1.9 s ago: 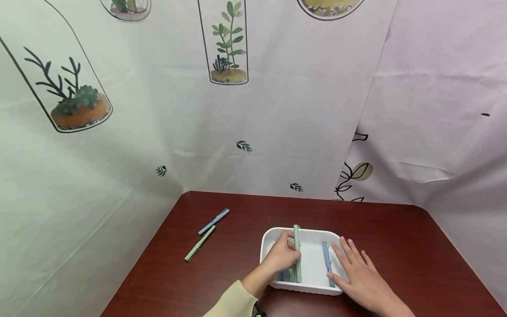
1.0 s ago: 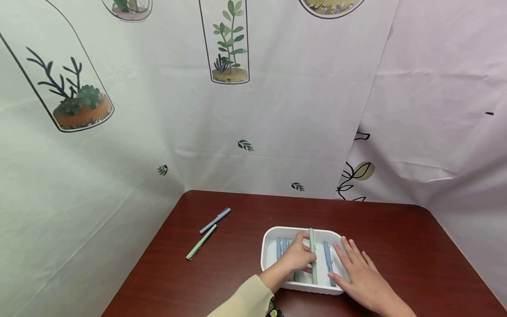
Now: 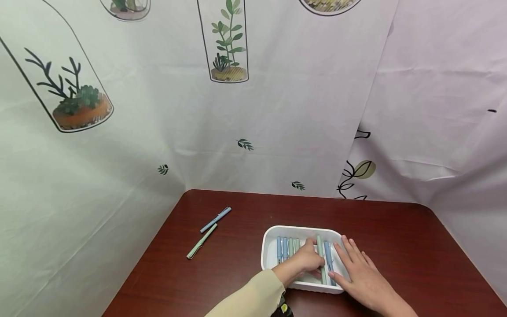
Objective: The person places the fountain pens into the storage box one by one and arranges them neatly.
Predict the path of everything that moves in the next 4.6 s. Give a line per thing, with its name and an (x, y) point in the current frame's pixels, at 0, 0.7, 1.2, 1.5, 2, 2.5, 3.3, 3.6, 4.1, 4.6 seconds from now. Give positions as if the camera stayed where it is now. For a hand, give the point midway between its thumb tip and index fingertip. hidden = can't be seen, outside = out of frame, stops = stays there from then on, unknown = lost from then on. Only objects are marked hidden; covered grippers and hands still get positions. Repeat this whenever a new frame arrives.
left hand: (321, 258) (322, 259) (319, 261) (315, 256) (295, 245) (261, 236) (221, 229) (214, 225) (214, 220) (214, 218)

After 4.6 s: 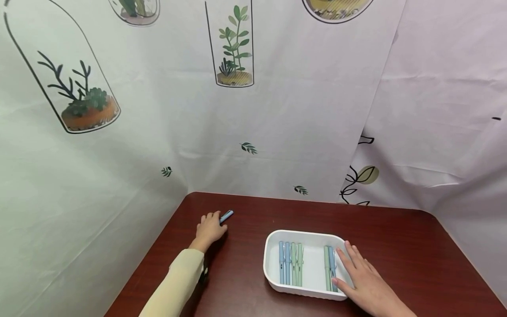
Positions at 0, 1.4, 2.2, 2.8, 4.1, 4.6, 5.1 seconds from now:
light blue fountain pen: (219, 222) (221, 218) (226, 210) (238, 220) (263, 233) (275, 236) (284, 240)
left hand: (217, 221) (217, 218) (221, 209) (234, 218) (260, 232) (272, 236) (282, 240)

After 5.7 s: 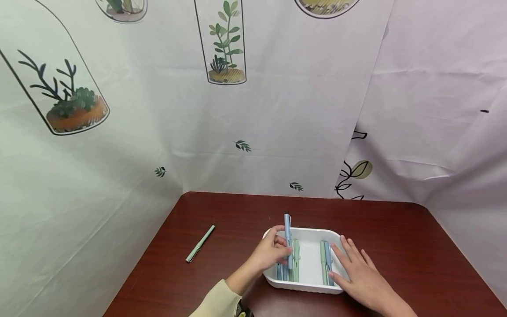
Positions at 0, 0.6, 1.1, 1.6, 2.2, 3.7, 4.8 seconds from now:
light blue fountain pen: (288, 241) (298, 248) (305, 253) (309, 255) (312, 258) (317, 262) (319, 263)
left hand: (288, 241) (298, 248) (305, 254) (310, 256) (314, 262) (317, 266) (310, 263)

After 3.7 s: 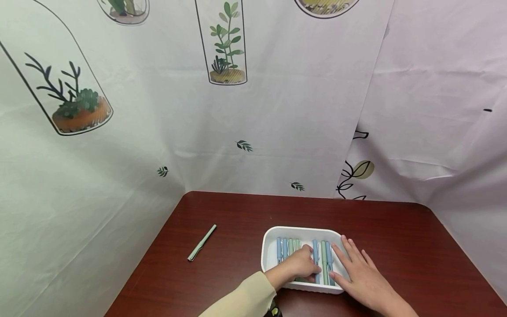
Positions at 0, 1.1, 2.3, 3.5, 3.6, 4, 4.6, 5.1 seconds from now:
left hand: (317, 265) (310, 262) (277, 253) (214, 237) (213, 237) (202, 237) stops

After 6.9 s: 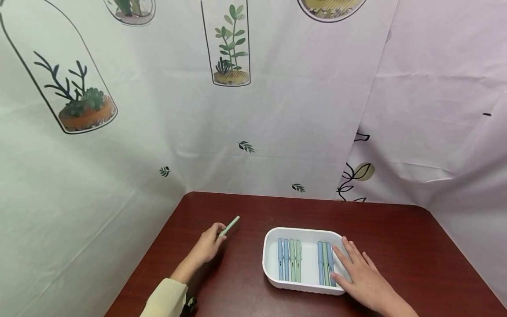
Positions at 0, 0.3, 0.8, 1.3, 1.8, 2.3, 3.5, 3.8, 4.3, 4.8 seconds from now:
light green fountain pen: (223, 233) (226, 232) (230, 232) (232, 244) (225, 246) (233, 247) (244, 242) (248, 245) (260, 247) (272, 247)
left hand: (221, 236) (223, 236) (228, 234) (227, 235) (232, 233) (237, 239) (244, 240) (249, 244) (259, 248) (274, 246)

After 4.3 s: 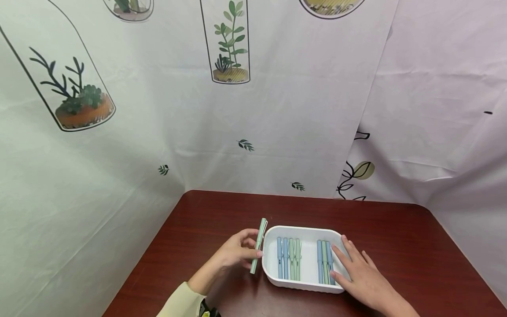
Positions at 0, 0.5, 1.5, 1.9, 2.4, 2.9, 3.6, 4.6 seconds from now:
light green fountain pen: (259, 246) (272, 246) (297, 250) (302, 255) (307, 259) (309, 260) (313, 260) (313, 261)
left hand: (259, 247) (273, 245) (300, 252) (304, 257) (309, 263) (312, 263) (314, 265) (311, 262)

